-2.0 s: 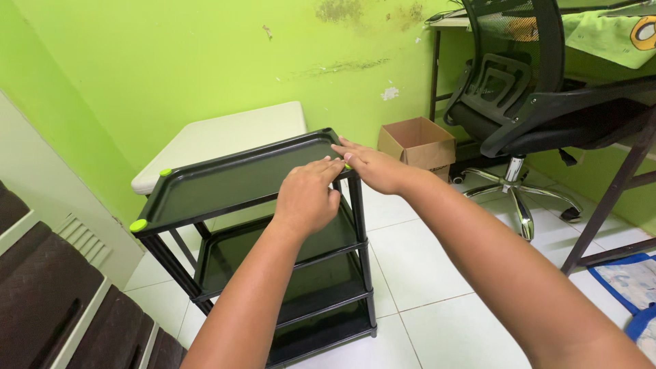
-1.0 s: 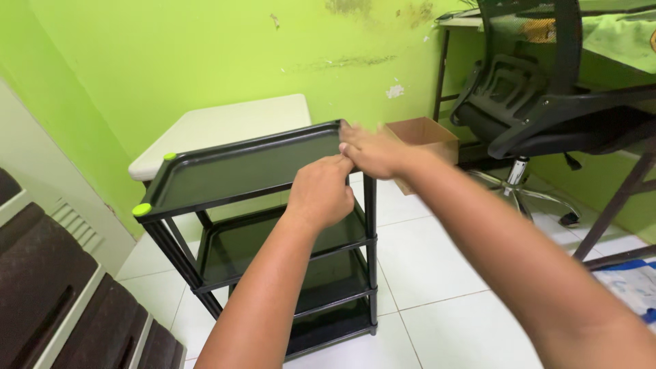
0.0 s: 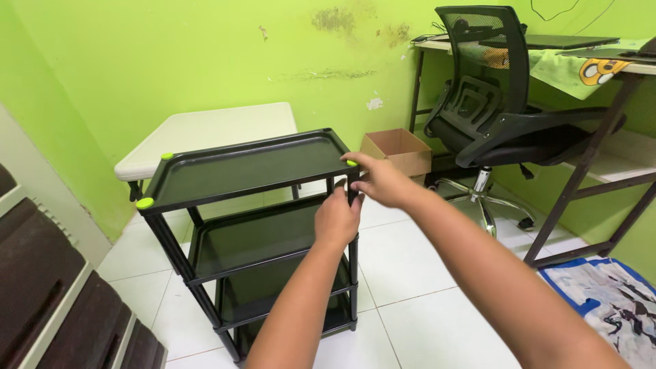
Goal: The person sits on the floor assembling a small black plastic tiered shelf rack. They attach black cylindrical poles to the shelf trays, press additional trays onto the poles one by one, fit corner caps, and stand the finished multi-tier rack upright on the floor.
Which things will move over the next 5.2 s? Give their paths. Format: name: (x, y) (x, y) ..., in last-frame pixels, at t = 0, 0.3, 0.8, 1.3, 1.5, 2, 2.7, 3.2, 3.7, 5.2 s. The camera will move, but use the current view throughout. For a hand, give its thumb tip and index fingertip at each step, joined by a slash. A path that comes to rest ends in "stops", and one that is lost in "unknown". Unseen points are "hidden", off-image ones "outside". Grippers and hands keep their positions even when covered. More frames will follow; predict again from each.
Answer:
black plastic tiered shelf rack: (264, 238) (262, 238) (264, 239) (263, 238) (268, 234) (269, 232) (266, 233) (277, 228) (274, 229) (268, 225)
left hand: (360, 195)/(344, 194) (356, 197)/(349, 201) (360, 197)/(349, 202) (337, 192)/(334, 193) (327, 173)/(322, 169) (342, 175)/(336, 170) (338, 178)/(336, 170) (340, 179)/(339, 167) (343, 186)/(336, 174) (153, 201)/(156, 199)
right hand: (354, 188)/(343, 159) (347, 192)/(347, 156) (349, 180)/(345, 159) (339, 137)/(341, 135) (326, 126)/(325, 122) (331, 121)/(333, 125) (319, 115)/(329, 116) (316, 125)/(321, 125) (305, 129)/(307, 126) (302, 118)/(309, 112)

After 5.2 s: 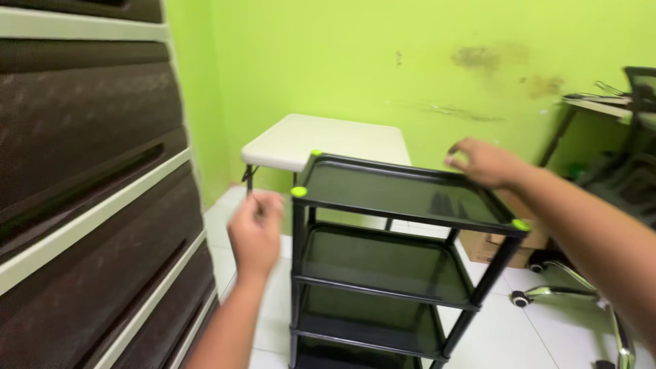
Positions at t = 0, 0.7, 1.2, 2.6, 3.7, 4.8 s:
black plastic tiered shelf rack: (387, 269) (384, 263) (398, 268) (404, 266) (395, 276) (392, 287)
left hand: (284, 203)/(286, 201) (313, 203)/(327, 212) (330, 215)/(324, 215) (336, 211)/(334, 217) (331, 213)/(333, 207) (353, 193)/(333, 165)
right hand: (443, 158)/(448, 152) (312, 159)/(319, 146) (316, 161)/(321, 149) (309, 156)/(320, 150) (291, 203)/(304, 180) (487, 210)/(486, 200)

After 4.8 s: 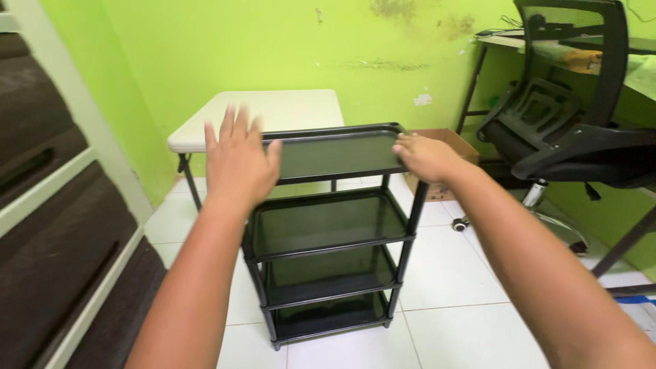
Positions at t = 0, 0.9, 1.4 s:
left hand: (272, 154)/(249, 131) (269, 138)/(241, 127) (288, 132)/(262, 93)
right hand: (401, 148)/(402, 140) (391, 119)/(401, 117) (395, 146)/(412, 118)

